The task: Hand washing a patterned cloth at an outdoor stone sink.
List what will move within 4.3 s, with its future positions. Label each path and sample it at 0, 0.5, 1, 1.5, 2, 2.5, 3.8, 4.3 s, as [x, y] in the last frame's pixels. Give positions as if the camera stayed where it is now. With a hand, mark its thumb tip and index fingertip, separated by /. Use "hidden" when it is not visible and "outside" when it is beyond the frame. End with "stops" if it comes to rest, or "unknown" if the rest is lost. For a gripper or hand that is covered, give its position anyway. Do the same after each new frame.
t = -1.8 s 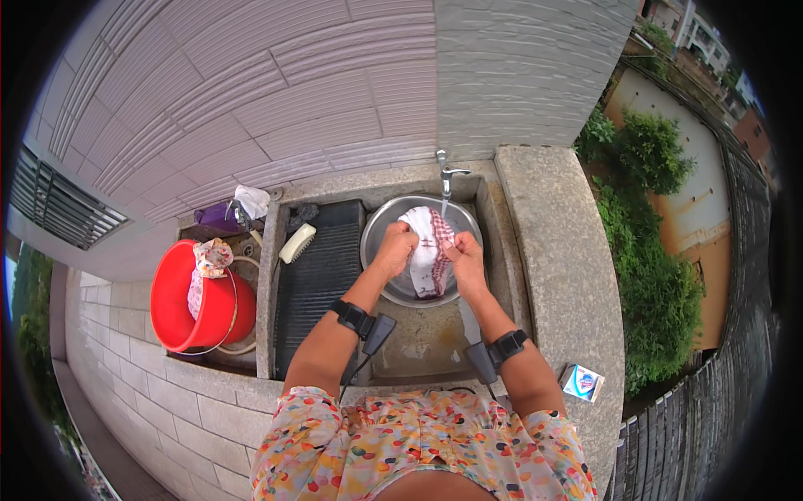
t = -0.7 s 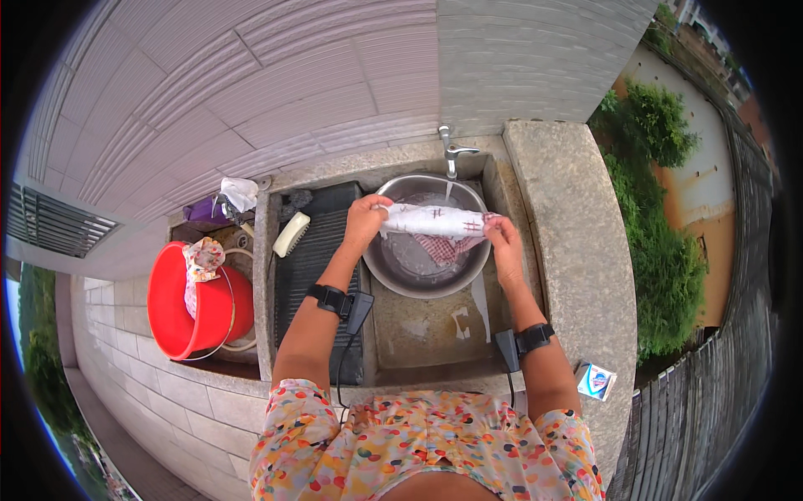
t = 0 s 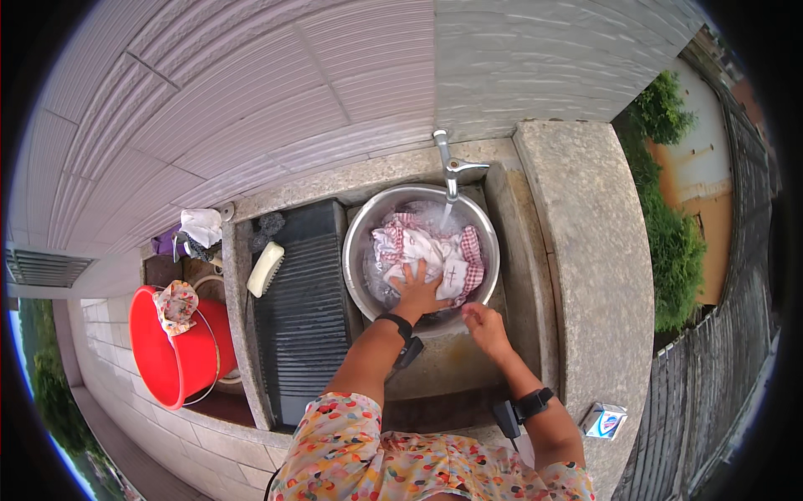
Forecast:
white cloth with red checkered trim: [428, 257] [421, 259] [436, 268] [428, 269] [435, 274] [358, 299] [333, 333] [323, 357]
left hand: [448, 303]/[442, 272] [406, 291]/[408, 271] [444, 236]/[440, 242] [405, 265]/[387, 267] [419, 282]/[420, 271] [359, 320]/[359, 308] [322, 309]/[317, 300] [329, 370]/[323, 356]
right hand: [464, 314]/[464, 305] [452, 305]/[453, 298] [452, 286]/[460, 264] [451, 293]/[446, 285] [452, 290]/[449, 287] [379, 258]/[355, 260] [331, 308]/[334, 296] [329, 363]/[332, 352]

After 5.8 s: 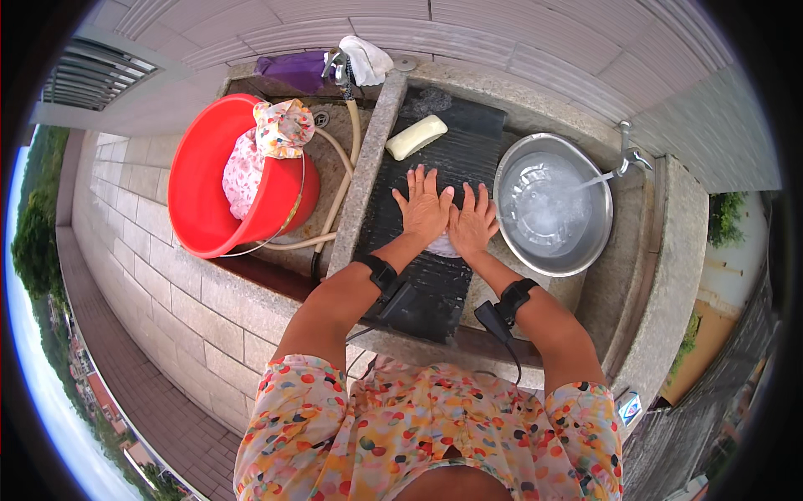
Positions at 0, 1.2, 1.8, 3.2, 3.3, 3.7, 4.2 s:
white cloth with red checkered trim: [445, 239] [448, 251] [442, 263] [556, 205] [550, 204] [540, 215] [551, 223]
left hand: [447, 185]/[435, 178] [443, 276]/[443, 271] [449, 232]/[446, 231] [531, 166]/[524, 156] [525, 169]/[518, 157] [527, 221]/[531, 199] [547, 218]/[552, 203]
right hand: [452, 201]/[461, 194] [447, 269]/[448, 260] [455, 228]/[451, 229] [590, 238]/[602, 224] [588, 237]/[600, 223] [547, 241]/[545, 227] [573, 219]/[571, 235]

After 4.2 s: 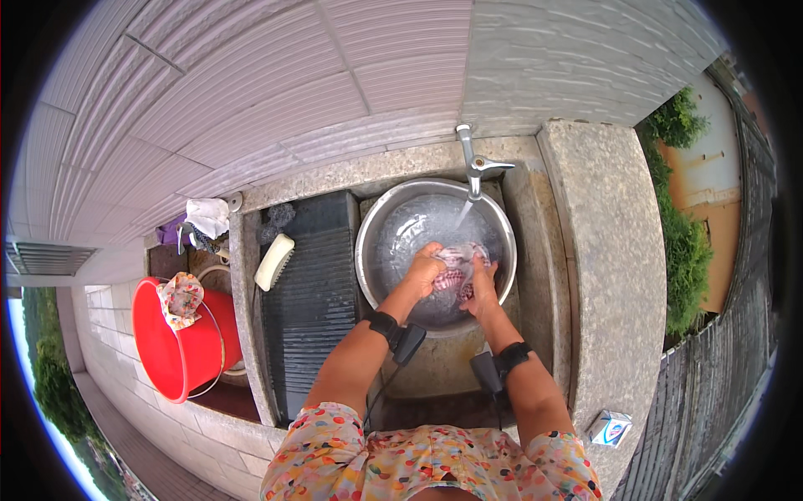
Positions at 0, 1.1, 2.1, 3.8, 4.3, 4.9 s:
white cloth with red checkered trim: [455, 267] [471, 279] [460, 287] [478, 280] [446, 263] [473, 273]
left hand: [446, 266]/[446, 247] [472, 286]/[478, 264] [465, 278]/[470, 269] [491, 276]/[492, 263] [429, 277]/[422, 242] [475, 282]/[477, 275]
right hand: [477, 252]/[493, 262] [499, 251]/[484, 254] [491, 258]/[468, 262] [493, 259]/[477, 257] [464, 275]/[474, 253] [496, 248]/[469, 248]

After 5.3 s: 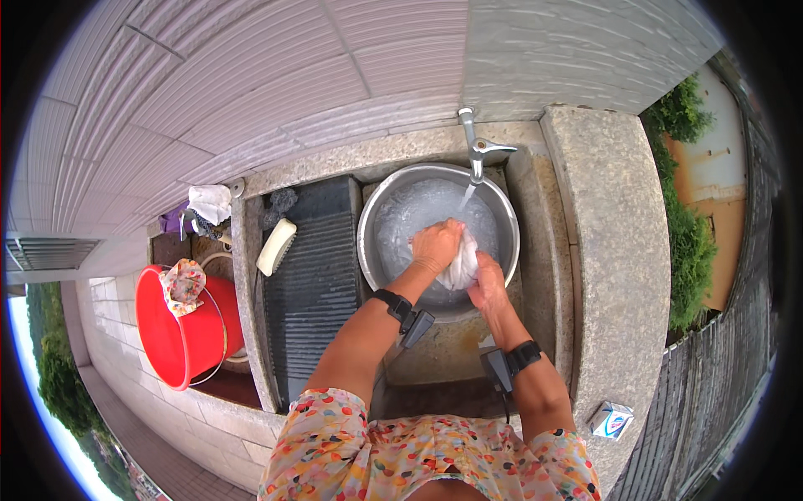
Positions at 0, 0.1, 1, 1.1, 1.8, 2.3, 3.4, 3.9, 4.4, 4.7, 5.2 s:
white cloth with red checkered trim: [462, 259] [445, 256] [472, 256] [479, 259] [454, 264] [458, 268] [444, 264] [465, 265] [445, 240] [445, 246] [429, 254]
left hand: [462, 225]/[454, 230] [442, 228]/[434, 225] [481, 264]/[480, 238] [479, 244]/[474, 233] [437, 267]/[436, 247] [450, 269]/[469, 250] [428, 257]/[431, 238] [457, 254]/[462, 241] [403, 252]/[409, 241] [426, 264]/[440, 248] [437, 263]/[455, 246]
right hand: [472, 243]/[461, 240] [474, 246]/[465, 248] [480, 236]/[452, 241] [480, 237]/[465, 229] [464, 275]/[469, 254] [494, 236]/[465, 237] [460, 259]/[465, 257] [473, 243]/[460, 240] [471, 270]/[467, 257] [465, 261]/[474, 234] [461, 270]/[465, 260]

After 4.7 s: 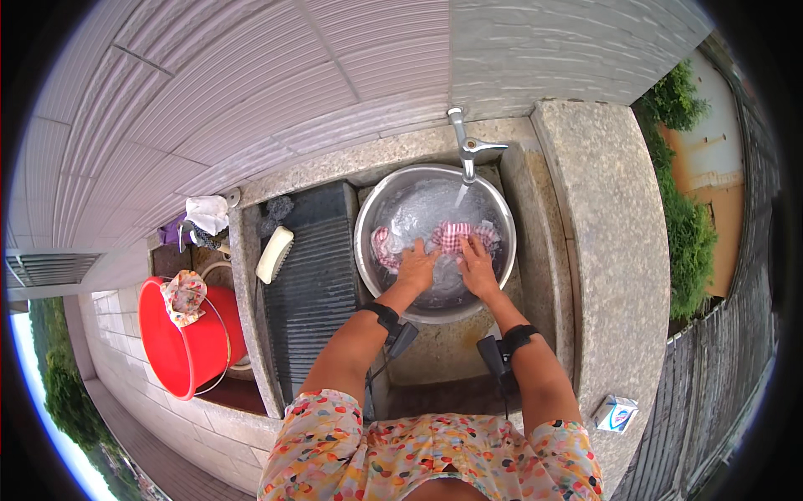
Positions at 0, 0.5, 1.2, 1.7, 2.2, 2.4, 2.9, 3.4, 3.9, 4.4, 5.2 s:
white cloth with red checkered trim: [439, 245] [424, 255] [438, 274] [433, 271] [451, 257] [446, 245] [436, 244] [437, 239] [420, 242] [459, 255] [448, 255]
left hand: [421, 264]/[435, 248] [432, 263]/[449, 245] [418, 278]/[419, 273] [391, 276]/[392, 268] [352, 225]/[354, 211] [381, 230]/[384, 223] [404, 281]/[412, 271] [407, 270]/[407, 268] [415, 266]/[416, 258] [468, 245]/[465, 241] [415, 273]/[420, 246]
right hand: [460, 259]/[467, 232] [456, 268]/[459, 259] [462, 280]/[462, 270] [469, 270]/[479, 272] [536, 233]/[558, 247] [489, 241]/[502, 239] [466, 282]/[461, 276] [462, 278]/[463, 278] [431, 268]/[431, 262] [465, 231]/[447, 232] [450, 263]/[473, 238]

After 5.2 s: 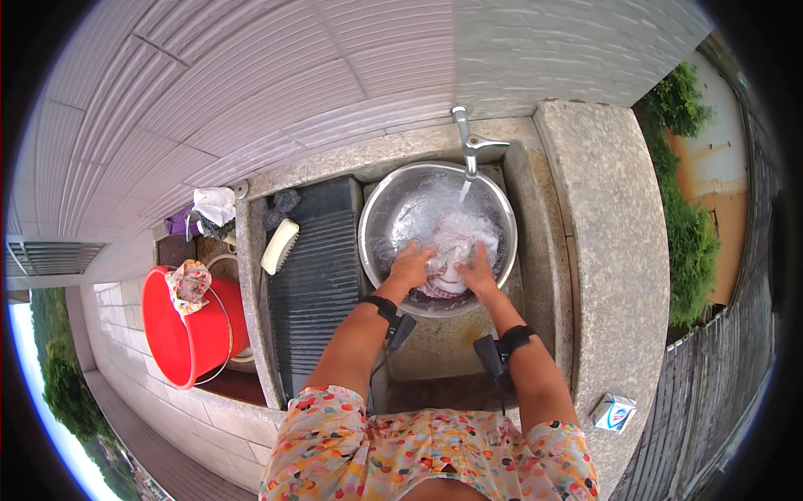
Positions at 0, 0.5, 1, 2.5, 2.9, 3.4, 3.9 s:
white cloth with red checkered trim: [452, 253] [468, 264] [447, 255] [453, 255] [436, 258] [338, 299] [347, 297]
left hand: [419, 269]/[425, 244] [461, 270]/[470, 253] [424, 229]/[410, 222] [436, 263]/[424, 230] [424, 255]/[414, 233] [329, 314]/[325, 270] [310, 258]/[309, 252]
right hand: [453, 260]/[476, 237] [477, 231]/[450, 237] [467, 264]/[471, 258] [468, 260]/[489, 238] [459, 258]/[476, 251] [364, 254]/[346, 260] [356, 254]/[372, 245]

